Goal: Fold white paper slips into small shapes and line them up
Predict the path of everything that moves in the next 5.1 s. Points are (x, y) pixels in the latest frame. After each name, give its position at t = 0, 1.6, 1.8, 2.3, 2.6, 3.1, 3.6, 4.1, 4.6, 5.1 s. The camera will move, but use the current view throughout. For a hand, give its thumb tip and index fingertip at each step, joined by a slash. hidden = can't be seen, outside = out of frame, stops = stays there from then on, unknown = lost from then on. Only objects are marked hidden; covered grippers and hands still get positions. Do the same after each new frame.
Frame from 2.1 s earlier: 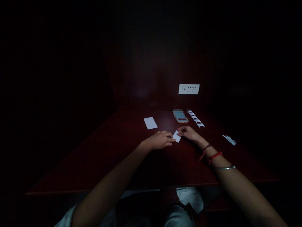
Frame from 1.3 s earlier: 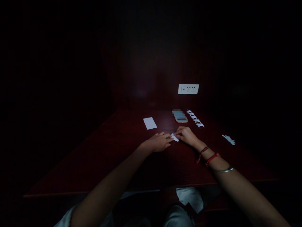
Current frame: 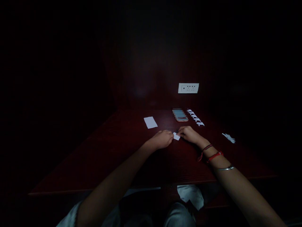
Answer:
white paper slip: (176, 136) (176, 136) (176, 136) (176, 136) (175, 137) (173, 135) (173, 136) (171, 132) (174, 132) (174, 132)
left hand: (173, 139)/(173, 140) (174, 140)/(177, 134) (173, 140)/(177, 134) (173, 140)/(177, 136) (173, 135)/(173, 134) (171, 131)/(172, 131) (172, 131)/(173, 132) (169, 127)/(169, 128) (172, 131)/(172, 131) (171, 130)/(171, 130)

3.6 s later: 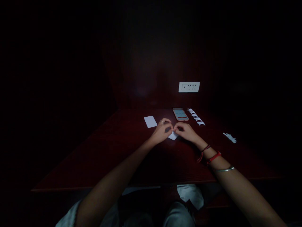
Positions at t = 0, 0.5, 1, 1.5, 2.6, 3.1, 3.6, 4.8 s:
right hand: (176, 131)/(175, 132) (179, 130)/(178, 131) (177, 128)/(175, 129) (177, 127)/(176, 128) (180, 128)/(180, 130) (177, 130)/(176, 127) (175, 132)/(174, 129) (176, 132)/(172, 126)

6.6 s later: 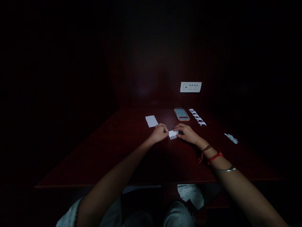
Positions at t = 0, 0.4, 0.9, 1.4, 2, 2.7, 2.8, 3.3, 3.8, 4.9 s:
left hand: (168, 133)/(168, 134) (175, 139)/(175, 133) (175, 141)/(173, 136) (174, 139)/(174, 136) (172, 135)/(173, 135) (173, 138)/(173, 136) (173, 137)/(173, 136) (170, 140)/(171, 135) (166, 134)/(167, 130) (166, 134)/(170, 133)
right hand: (177, 135)/(173, 131) (177, 137)/(175, 132) (178, 136)/(177, 133) (178, 137)/(178, 134) (178, 137)/(178, 135) (179, 133)/(179, 135) (179, 132)/(179, 134) (183, 130)/(184, 130) (179, 133)/(177, 134) (181, 136)/(178, 131)

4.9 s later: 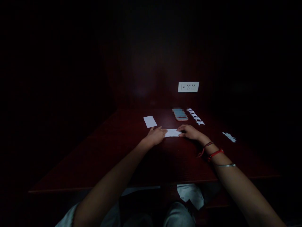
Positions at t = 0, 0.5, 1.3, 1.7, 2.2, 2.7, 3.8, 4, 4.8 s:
left hand: (164, 134)/(169, 133) (169, 140)/(171, 138) (168, 134)/(167, 133) (168, 136)/(168, 132) (169, 136)/(169, 130) (170, 136)/(170, 136) (170, 137)/(173, 127) (170, 137)/(174, 126) (171, 136)/(171, 127)
right hand: (180, 136)/(176, 131) (178, 135)/(172, 131) (177, 132)/(175, 125) (177, 132)/(176, 126) (177, 131)/(174, 122) (176, 131)/(174, 124) (176, 133)/(174, 129) (176, 133)/(174, 130) (175, 135)/(173, 132)

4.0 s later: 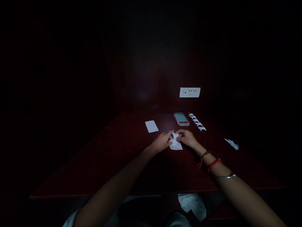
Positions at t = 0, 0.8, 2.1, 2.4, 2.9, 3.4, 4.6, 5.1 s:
white paper slip: (176, 142) (176, 143) (176, 143) (176, 142) (175, 143) (175, 142) (171, 132) (171, 132)
left hand: (172, 143)/(175, 132) (172, 141)/(173, 132) (172, 139)/(172, 131) (170, 138)/(171, 135) (169, 138)/(171, 136) (168, 139)/(171, 137) (171, 133)/(170, 130) (172, 133)/(171, 128)
right hand: (178, 139)/(176, 135) (176, 140)/(175, 137) (177, 140)/(174, 136) (177, 140)/(174, 136) (176, 138)/(174, 137) (176, 138)/(174, 137) (177, 132)/(173, 131) (178, 131)/(174, 130)

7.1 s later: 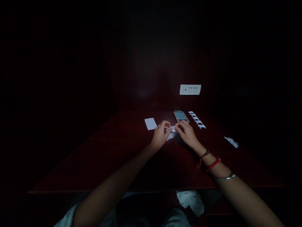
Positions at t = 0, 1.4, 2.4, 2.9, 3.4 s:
white paper slip: (171, 133) (171, 135) (171, 138) (173, 138) (172, 142)
left hand: (172, 129)/(171, 126) (170, 132)/(170, 123) (169, 132)/(171, 126) (170, 134)/(172, 128) (170, 135)/(174, 132)

